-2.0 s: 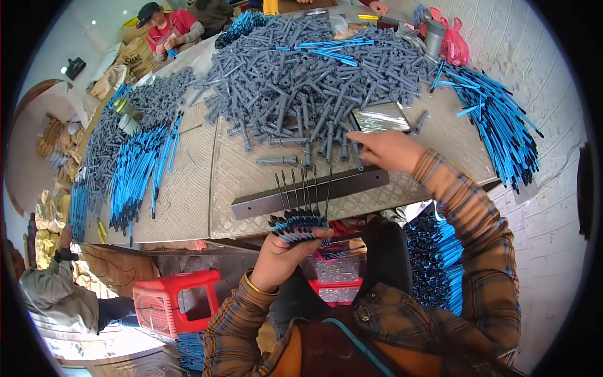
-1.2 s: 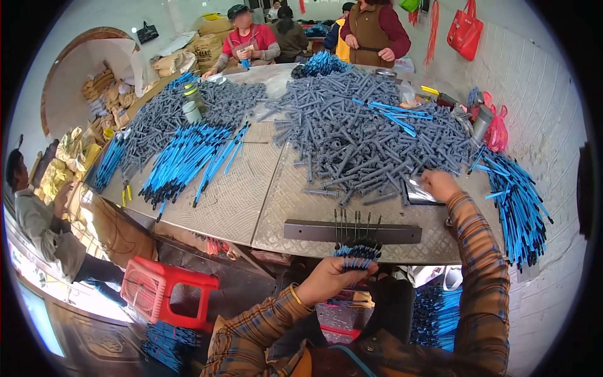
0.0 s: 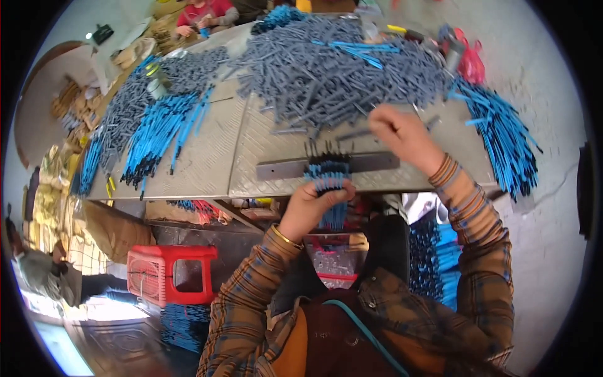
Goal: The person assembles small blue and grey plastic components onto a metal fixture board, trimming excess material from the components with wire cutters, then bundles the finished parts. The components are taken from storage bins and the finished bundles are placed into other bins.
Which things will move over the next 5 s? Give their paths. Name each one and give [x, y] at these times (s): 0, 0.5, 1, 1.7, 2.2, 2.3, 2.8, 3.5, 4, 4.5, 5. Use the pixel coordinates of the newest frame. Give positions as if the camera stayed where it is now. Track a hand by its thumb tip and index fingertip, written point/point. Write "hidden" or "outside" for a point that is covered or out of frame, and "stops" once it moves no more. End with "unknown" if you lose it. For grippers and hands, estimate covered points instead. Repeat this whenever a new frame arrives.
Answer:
bundle of blue ribs with black tips: [328, 179] [329, 185] [331, 184] [334, 184] [335, 187] stops
thin metal wire: hidden [357, 170] [356, 168] [357, 173] [357, 173] [356, 173] [352, 180] [350, 181] [340, 184] stops
right hand: [375, 126]/[376, 123] [377, 179]/[372, 169] [378, 177]/[374, 167] [371, 176]/[371, 174] [371, 179]/[370, 170] [371, 180]/[370, 171] [367, 180]/[365, 174] [365, 183]/[365, 175] [354, 185]/[353, 177] [353, 183]/[345, 172] [384, 180]/[382, 171]

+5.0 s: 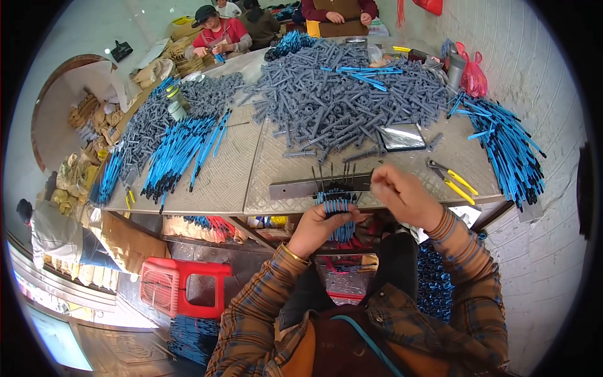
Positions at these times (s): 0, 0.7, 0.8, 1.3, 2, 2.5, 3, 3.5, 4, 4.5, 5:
thin metal wire: hidden hidden hidden [359, 182] [353, 184] [353, 184] [346, 187] hidden hidden hidden hidden
right hand: [378, 190]/[376, 182] [385, 174]/[384, 169] [385, 173]/[385, 168] [373, 186]/[372, 180] [367, 191]/[366, 183] [362, 190]/[356, 184] [357, 193]/[347, 184] [353, 195]/[340, 185] [360, 195]/[343, 184] [359, 198]/[348, 186] [352, 197]/[343, 186]

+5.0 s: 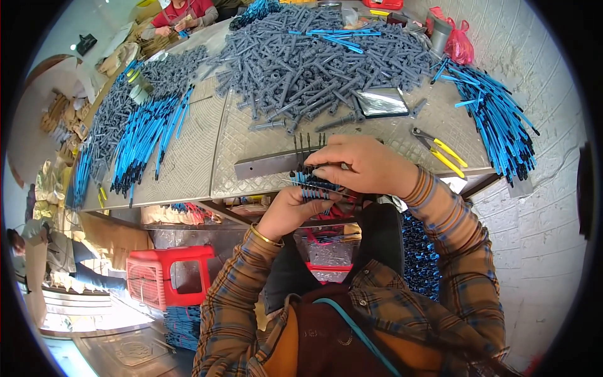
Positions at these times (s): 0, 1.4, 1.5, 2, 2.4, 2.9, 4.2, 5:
bundle of blue ribs with black tips: [314, 185] [309, 187] [311, 192] [310, 181] [312, 183] [313, 191] [322, 176] [321, 169]
right hand: [326, 175]/[315, 163] [319, 176]/[312, 169] [317, 177]/[309, 170] [317, 165]/[308, 158] [315, 163]/[307, 156] [304, 172]/[303, 165] [395, 99]/[395, 98] [396, 98]/[396, 96]

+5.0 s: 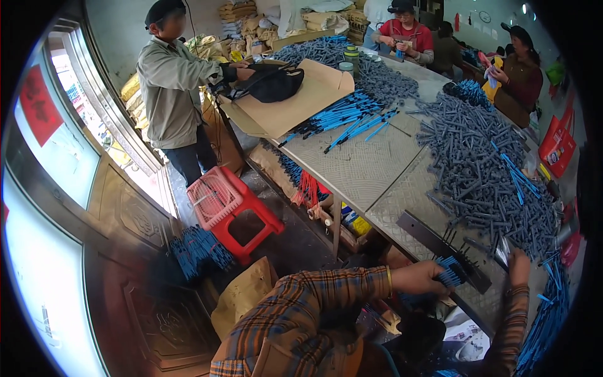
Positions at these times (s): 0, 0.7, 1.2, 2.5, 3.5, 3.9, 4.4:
bundle of blue ribs with black tips: [449, 270] [436, 269] [438, 270] hidden [439, 270] [437, 272] [435, 264]
right hand: [512, 257]/[513, 256] [513, 253]/[512, 246] [487, 286]/[486, 276] [484, 281]/[483, 270] [471, 258]/[468, 250] [463, 254]/[461, 245] [456, 242]/[453, 235]

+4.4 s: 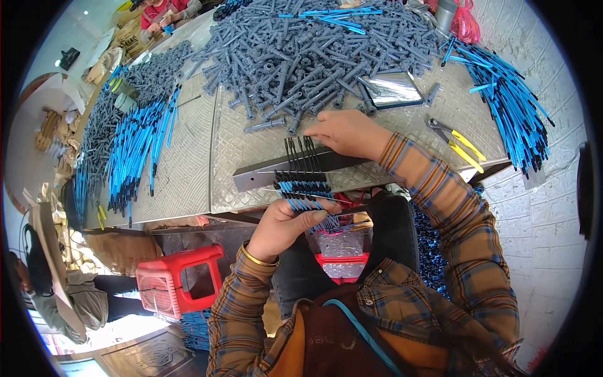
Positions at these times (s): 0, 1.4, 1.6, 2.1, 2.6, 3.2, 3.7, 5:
bundle of blue ribs with black tips: [305, 193] [316, 198] [314, 197] [337, 270] [328, 302] [366, 266] [360, 268] [323, 248]
thin metal wire: [297, 173] [307, 178] [309, 180] hidden hidden hidden hidden [310, 217]
left hand: [323, 214]/[334, 205] [326, 217]/[336, 210] [324, 220]/[335, 214] [333, 305]/[343, 299] [318, 333]/[320, 323] [360, 308]/[364, 296] [351, 290]/[351, 276] [296, 240]/[295, 223]
right hand: [318, 139]/[309, 135] [326, 151]/[323, 141] [343, 164]/[325, 153] [362, 230]/[359, 228] [350, 288]/[331, 283] [361, 285]/[341, 271] [336, 279]/[330, 259] [315, 254]/[314, 250]

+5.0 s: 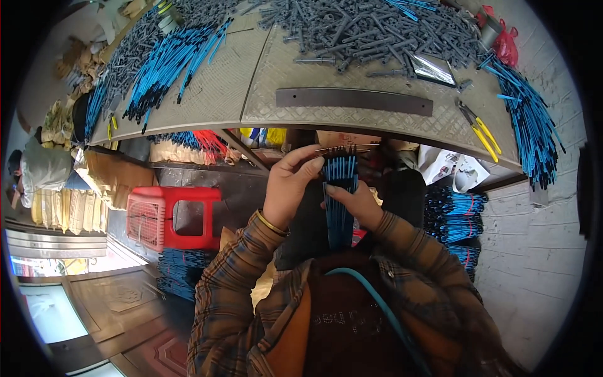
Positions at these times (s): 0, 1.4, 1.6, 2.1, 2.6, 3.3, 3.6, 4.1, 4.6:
bundle of blue ribs with black tips: [340, 184] [340, 193] [363, 188] [341, 195] [333, 188] [331, 187] [329, 189] [328, 189] [336, 183]
grey plastic tube piece: hidden hidden hidden [287, 48] [298, 147] [300, 151] [301, 153] [302, 150] [310, 155]
left hand: [318, 163]/[320, 149] [279, 31]/[279, 27] [309, 35]/[308, 35] [285, 53]/[282, 45] [286, 137]/[296, 134] [290, 142]/[303, 135] [294, 149]/[306, 141] [306, 164]/[307, 142] [317, 170]/[316, 149]
right hand: [329, 189]/[327, 189] [331, 200]/[327, 198] [350, 198]/[346, 196] [331, 202]/[328, 195] [323, 191]/[320, 191] [320, 191]/[317, 189] [318, 195]/[315, 192] [317, 196]/[314, 192] [325, 197]/[322, 191]

